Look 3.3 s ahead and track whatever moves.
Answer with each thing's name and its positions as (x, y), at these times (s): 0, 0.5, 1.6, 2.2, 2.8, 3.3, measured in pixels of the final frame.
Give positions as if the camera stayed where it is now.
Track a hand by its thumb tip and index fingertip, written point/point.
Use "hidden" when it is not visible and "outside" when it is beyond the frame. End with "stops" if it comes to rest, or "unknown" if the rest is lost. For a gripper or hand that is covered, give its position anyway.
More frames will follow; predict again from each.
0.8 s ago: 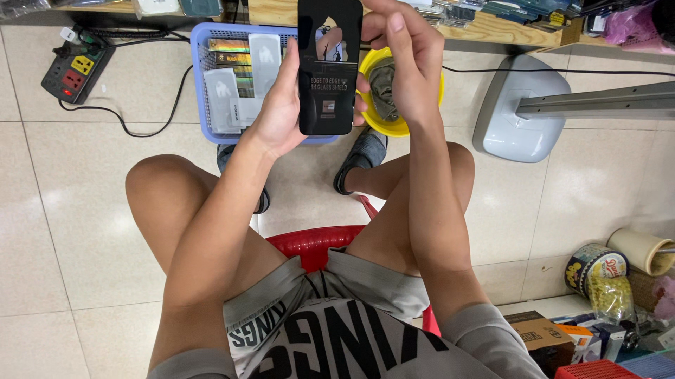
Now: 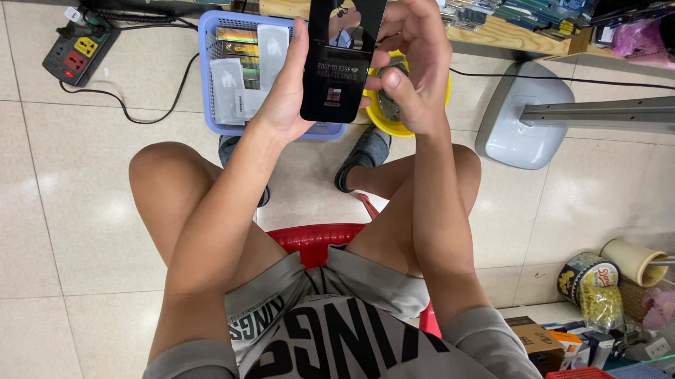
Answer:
black smartphone with printed screen protector: (340, 55) (340, 56) (369, 70) (349, 69) (342, 66) (351, 68)
left hand: (298, 25)/(366, 22) (297, 26)/(361, 16) (348, 56)/(380, 56) (315, 32)/(372, 34) (303, 29)/(368, 35) (318, 37)/(380, 53)
right hand: (389, 77)/(390, 0) (388, 76)/(386, 8) (357, 44)/(403, 15) (425, 24)/(403, 32) (350, 78)/(390, 15) (386, 44)/(402, 23)

